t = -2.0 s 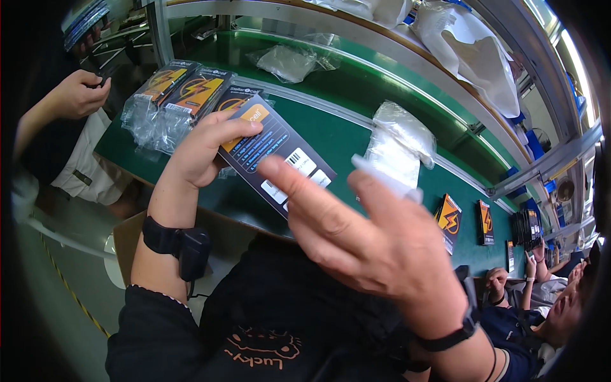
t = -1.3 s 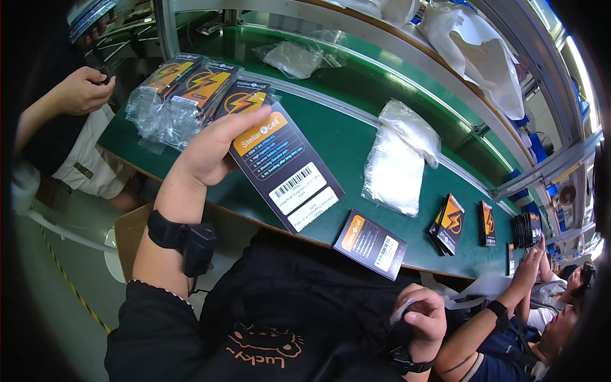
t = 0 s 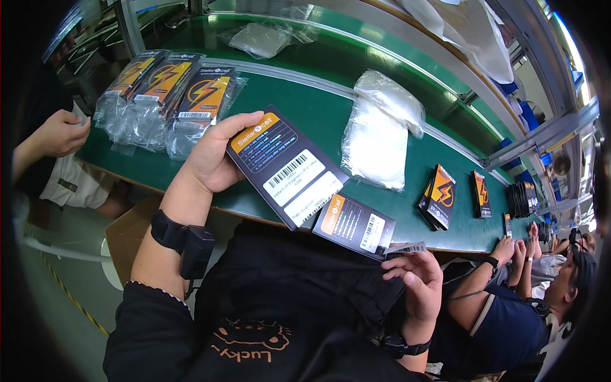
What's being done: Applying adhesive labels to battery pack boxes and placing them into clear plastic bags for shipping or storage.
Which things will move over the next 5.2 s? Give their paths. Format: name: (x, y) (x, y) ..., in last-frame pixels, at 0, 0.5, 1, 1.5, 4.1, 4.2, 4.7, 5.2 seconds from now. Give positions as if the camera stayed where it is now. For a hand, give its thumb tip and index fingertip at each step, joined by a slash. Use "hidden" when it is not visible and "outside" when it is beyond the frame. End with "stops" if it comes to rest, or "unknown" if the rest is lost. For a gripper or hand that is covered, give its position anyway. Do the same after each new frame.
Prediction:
black and orange battery box with two white labels: (286, 169) (297, 174) (330, 194) (336, 200) (335, 215) (334, 216) (335, 211) (345, 200)
small white barcode label: (406, 249) (398, 257) (405, 251) (393, 243) stops
left hand: (258, 110)/(276, 119) (268, 119)/(288, 127) (310, 139)/(322, 151) (319, 150)/(329, 161) (333, 164)/(338, 182) (331, 163)/(337, 180) (318, 158)/(328, 171) (317, 164)/(329, 174)
right hand: (406, 279)/(417, 245) (407, 277)/(407, 254) (406, 252)/(406, 250) (397, 242)/(396, 243) (393, 238)/(396, 245) stops

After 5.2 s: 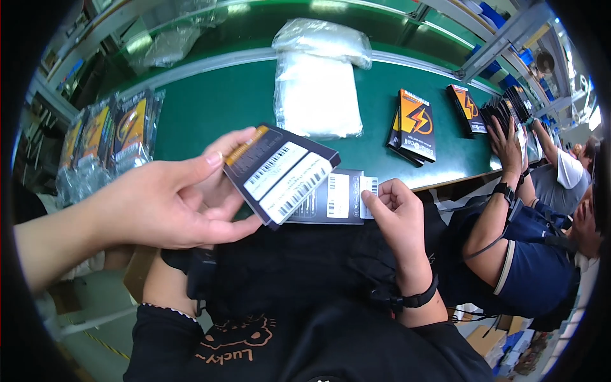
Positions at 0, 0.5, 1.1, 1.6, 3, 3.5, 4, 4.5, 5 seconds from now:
black and orange battery box with two white labels: (280, 175) (381, 138) (360, 137) (347, 143) (351, 132) (323, 139) (326, 135) (330, 139) (204, 190)
left hand: (228, 151)/(253, 153) (339, 137)/(354, 119) (315, 150)/(335, 128) (308, 149)/(326, 128) (301, 110)/(322, 100) (254, 79)/(277, 107) (253, 89)/(276, 115) (265, 91)/(281, 115) (190, 101)/(215, 122)
right hand: (367, 194)/(377, 200) (363, 194)/(369, 197) (363, 192)/(376, 193) (358, 191)/(394, 182) (404, 175)/(394, 159) (367, 179)/(380, 156) (381, 160)/(399, 135) (388, 156)/(399, 139) (271, 206)/(280, 169)

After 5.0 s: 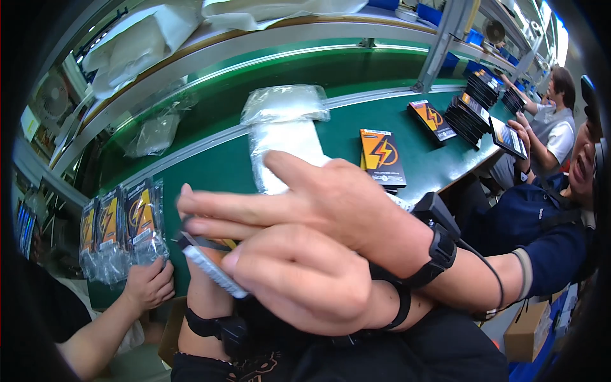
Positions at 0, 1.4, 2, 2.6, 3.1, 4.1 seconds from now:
black and orange battery box: (309, 247) (309, 247) (322, 241) (317, 236) (315, 231) (310, 244)
small white barcode label: (355, 239) (355, 239) (350, 231) (343, 222) (340, 218) (335, 236)
left hand: (184, 194)/(207, 208) (174, 235)/(184, 205) (313, 265)/(319, 218) (311, 261)/(310, 215) (306, 258)/(304, 211) (313, 267)/(305, 218)
right hand: (245, 269)/(239, 250) (388, 215)/(388, 209) (353, 229)/(359, 230) (341, 233)/(341, 222) (346, 208)/(346, 218) (324, 241)/(303, 242)

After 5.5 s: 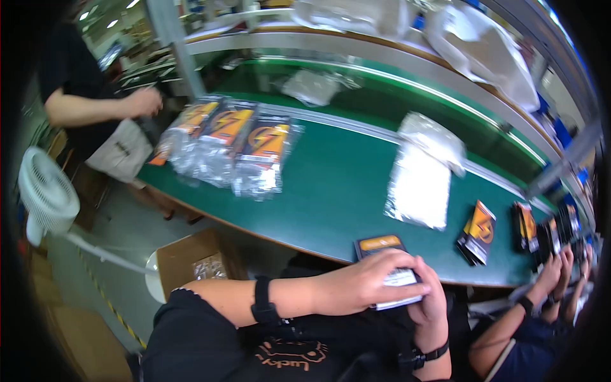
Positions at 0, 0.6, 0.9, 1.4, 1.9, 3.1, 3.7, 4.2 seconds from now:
black and orange battery box: (387, 267) (428, 261) (433, 255) (420, 271) (398, 276) (451, 200) (396, 264) (420, 263)
small white barcode label: (399, 302) hidden hidden hidden (414, 312) hidden hidden hidden
clear plastic bag: hidden hidden (385, 162) (382, 163) (382, 183) (450, 212) (396, 261) (432, 256)
left hand: (389, 293)/(427, 289) (397, 217)/(407, 209) (402, 216)/(411, 204) (398, 217)/(391, 212) (381, 238)/(385, 232) (417, 261)/(427, 263) (393, 236)/(411, 240) (407, 286)/(406, 207)
right hand: (419, 262)/(402, 260) (421, 283)/(438, 252) (422, 274)/(447, 244) (436, 252)/(426, 241) (408, 261)/(400, 236) (450, 259)/(477, 222) (418, 265)/(418, 261) (463, 235)/(466, 231)

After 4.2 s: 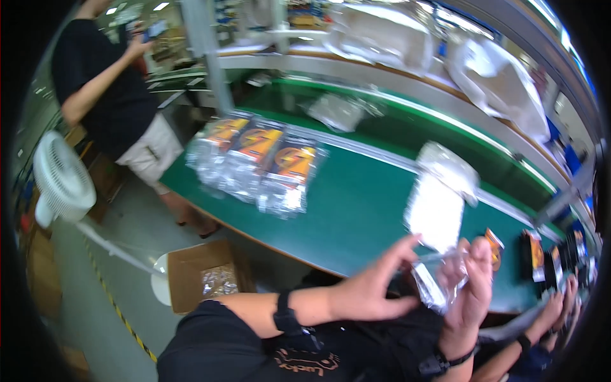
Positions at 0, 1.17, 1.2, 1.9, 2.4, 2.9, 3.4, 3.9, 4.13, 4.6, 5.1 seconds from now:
black and orange battery box: (430, 285) (368, 296) (367, 295) (371, 297) (366, 298) (371, 308) (371, 312) (370, 309) (368, 308) (367, 304) (365, 302)
clear plastic bag: (441, 279) (387, 286) (386, 285) (392, 289) (390, 285) (394, 298) (396, 301) (395, 298) (392, 297) (391, 294) (387, 292)
left hand: (415, 306)/(421, 233) (377, 295)/(372, 285) (376, 296)/(372, 285) (377, 299)/(376, 289) (378, 293)/(372, 285) (386, 302)/(380, 294) (386, 306)/(381, 299) (385, 303)/(376, 296) (385, 300)/(375, 294) (384, 296)/(374, 290) (382, 296)/(372, 296)
right hand: (470, 260)/(474, 257) (403, 307)/(415, 297) (403, 308)/(414, 298) (423, 278)/(418, 282) (422, 296)/(424, 293) (416, 314)/(422, 305) (420, 319)/(431, 308) (413, 321)/(422, 301) (411, 317)/(418, 299) (410, 309)/(411, 296) (409, 312)/(410, 299)

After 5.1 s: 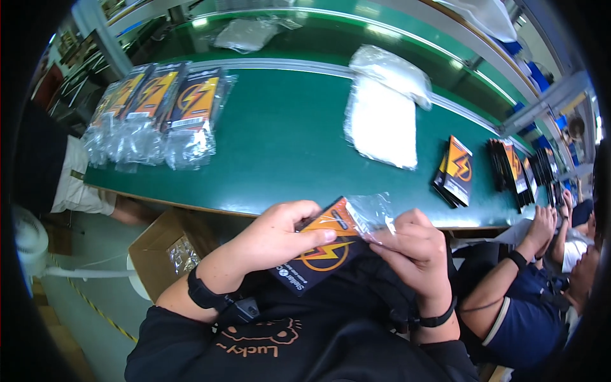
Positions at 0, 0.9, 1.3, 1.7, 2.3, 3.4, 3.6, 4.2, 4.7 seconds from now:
black and orange battery box: (318, 246) (330, 262) (331, 264) (327, 265) (335, 263) (338, 242) (339, 236) (332, 253) (331, 265)
small white barcode label: hidden (361, 241) (359, 240) (357, 239) (365, 252) (365, 221) (368, 226) (360, 229) (363, 246)
clear plastic bag: (342, 229) (356, 252) (352, 251) (350, 251) (355, 255) (351, 232) (354, 231) (351, 240) (349, 254)
left hand: (336, 235)/(326, 235) (338, 258)/(330, 249) (340, 258)/(333, 250) (338, 262)/(333, 254) (336, 263)/(331, 253) (344, 237)/(337, 232) (344, 243)/(337, 233) (339, 244)/(336, 239) (340, 255)/(338, 250)
right hand: (376, 249)/(373, 235) (377, 252)/(378, 244) (363, 238)/(362, 237) (360, 250)/(361, 242) (374, 275)/(363, 238) (369, 226)/(358, 213) (365, 237)/(361, 213) (372, 243)/(359, 229) (374, 268)/(363, 244)

